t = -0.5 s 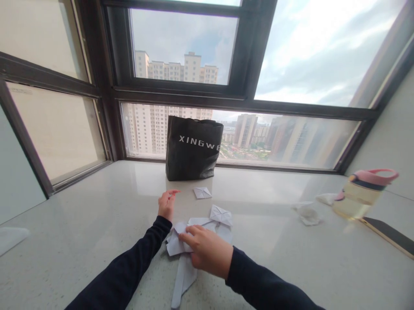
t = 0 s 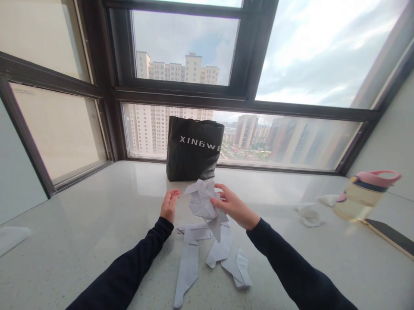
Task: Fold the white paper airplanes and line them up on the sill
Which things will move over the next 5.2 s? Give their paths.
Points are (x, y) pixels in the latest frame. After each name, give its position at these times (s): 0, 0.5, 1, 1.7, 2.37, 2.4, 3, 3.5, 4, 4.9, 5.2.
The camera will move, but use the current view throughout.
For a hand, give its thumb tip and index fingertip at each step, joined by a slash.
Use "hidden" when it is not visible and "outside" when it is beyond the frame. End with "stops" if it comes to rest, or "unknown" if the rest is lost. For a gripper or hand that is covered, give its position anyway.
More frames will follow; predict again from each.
pile of folded white papers: (204, 215) (204, 234) (205, 238) (202, 227) (194, 225) (194, 225) (205, 234) stops
short angular folded white paper: (237, 270) (237, 270) (237, 270) (237, 270) (237, 270) (237, 270) (237, 270) (237, 270) (231, 264) (207, 263) (207, 263)
long blade-shaped folded white paper: (187, 272) (187, 272) (187, 272) (187, 272) (187, 272) (187, 272) (185, 281) (197, 213) (197, 222) hidden hidden
long pointed folded white paper: (214, 224) (207, 262) (207, 262) (207, 262) (184, 255) (183, 254) (173, 278) (196, 210) (197, 216) hidden hidden
left hand: (175, 196)/(179, 192) (181, 198)/(184, 194) (201, 226)/(201, 211) (184, 203)/(188, 200) (175, 193)/(179, 191) (175, 194)/(180, 191) (180, 196)/(185, 195) (177, 193)/(180, 191) (186, 200)/(187, 196) (196, 219)/(199, 206) (189, 206)/(191, 200)
right hand: (212, 202)/(209, 190) (217, 215)/(218, 201) (221, 211)/(217, 201) (209, 266)/(186, 230) (202, 252)/(194, 214) (201, 255)/(191, 220) (190, 282)/(178, 269) (210, 216)/(205, 197) (242, 279)/(233, 250) (202, 196)/(207, 194) (202, 199)/(209, 192)

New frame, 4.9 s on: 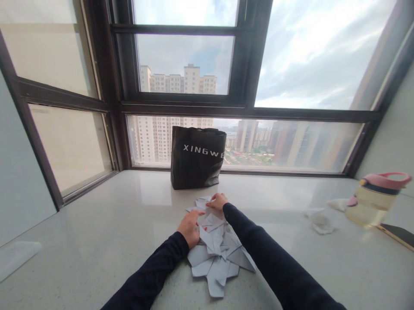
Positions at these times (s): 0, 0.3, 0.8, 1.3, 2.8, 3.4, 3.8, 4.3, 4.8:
pile of folded white papers: (216, 245) (216, 245) (216, 245) (216, 245) (216, 245) (215, 253) (212, 254) (212, 254) (196, 245)
small diamond folded white paper: (206, 202) (205, 204) (210, 186) (216, 220) hidden hidden hidden hidden hidden
left hand: (204, 228)/(206, 215) (196, 215)/(198, 209) (203, 223)/(203, 218) (196, 221)/(204, 216) (189, 212)/(193, 204) (205, 223)/(212, 220) (200, 216)/(208, 215) (198, 219)/(205, 218) (254, 291)/(257, 268)
right hand: (207, 205)/(212, 201) (208, 208)/(215, 200) (213, 194)/(213, 196) (228, 225)/(227, 217) (233, 222)/(227, 210) (229, 232)/(223, 210) (230, 207)/(227, 197) (235, 226)/(224, 219) (226, 229)/(214, 222)

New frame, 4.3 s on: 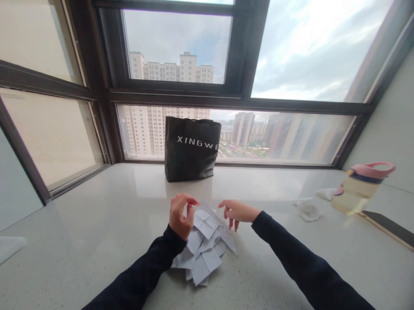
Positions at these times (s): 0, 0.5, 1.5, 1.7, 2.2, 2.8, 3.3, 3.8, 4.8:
pile of folded white papers: (203, 243) (188, 235) (161, 230) (152, 234) (143, 239) (140, 239) (124, 250) stops
square folded paper with cross creases: hidden hidden (172, 208) (166, 209) (157, 210) (154, 211) (150, 211) stops
left hand: (190, 210)/(197, 208) (243, 276)/(247, 254) (223, 246)/(212, 226) (218, 247)/(202, 226) (207, 239)/(208, 233) (217, 247)/(215, 247) (223, 249)/(217, 251) (229, 257)/(220, 258) (231, 260)/(222, 262)
right hand: (228, 216)/(217, 209) (219, 219)/(207, 212) (186, 210)/(186, 206) (176, 215)/(174, 213) (172, 208)/(167, 202) (168, 204)/(168, 203) (174, 225)/(170, 217) (192, 222)/(188, 219) (209, 228)/(198, 221)

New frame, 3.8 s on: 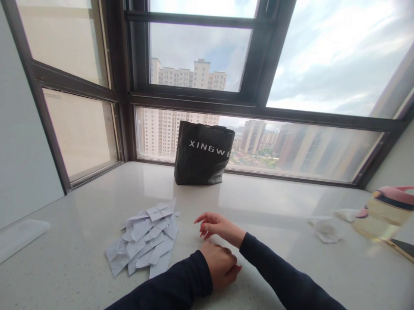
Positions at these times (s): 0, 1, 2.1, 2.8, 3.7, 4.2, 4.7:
square folded paper with cross creases: (159, 211) (159, 211) (159, 211) (159, 211) (181, 206) (195, 203) (229, 203)
right hand: (201, 228)/(197, 224) (217, 236)/(206, 227) (216, 237)/(206, 228) (217, 236)/(207, 225) (217, 236)/(210, 221) (212, 223)/(207, 216) (235, 209)/(232, 211)

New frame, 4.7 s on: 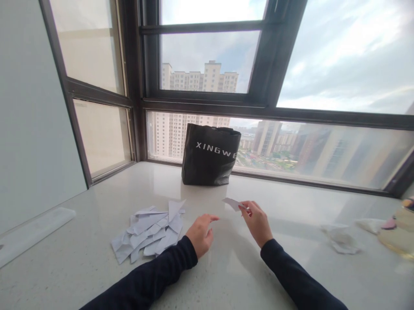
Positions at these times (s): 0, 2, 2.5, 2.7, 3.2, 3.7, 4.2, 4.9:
white paper airplane: hidden (169, 190) (235, 224) (237, 224) (235, 225) stops
white paper airplane: (175, 209) (175, 209) (175, 209) (175, 209) (175, 209) (184, 192) (239, 216) (237, 218)
left hand: (210, 234)/(217, 222) (225, 257)/(229, 245) (225, 257)/(229, 244) unknown
right hand: (238, 209)/(236, 211) (189, 199)/(187, 196) (244, 224)/(246, 221) (243, 223)/(249, 218) (213, 213)/(211, 212) (194, 198)/(195, 200) (246, 214)/(243, 215) (244, 215)/(244, 219)

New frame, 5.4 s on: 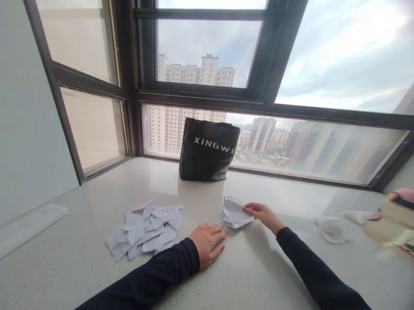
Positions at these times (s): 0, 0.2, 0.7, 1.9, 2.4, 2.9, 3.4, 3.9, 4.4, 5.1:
square folded white paper: (117, 245) (117, 245) (117, 245) (117, 245) (117, 245) (117, 245) (117, 245) (128, 221) (198, 186) (235, 190)
right hand: (244, 208)/(242, 211) (243, 208)/(240, 212) (241, 217)/(245, 219) (239, 214)/(243, 216) (244, 207)/(248, 211) (157, 206)/(164, 202) (151, 202)/(156, 200) (131, 222)/(139, 218) (208, 186)/(207, 188) (241, 191)/(240, 191)

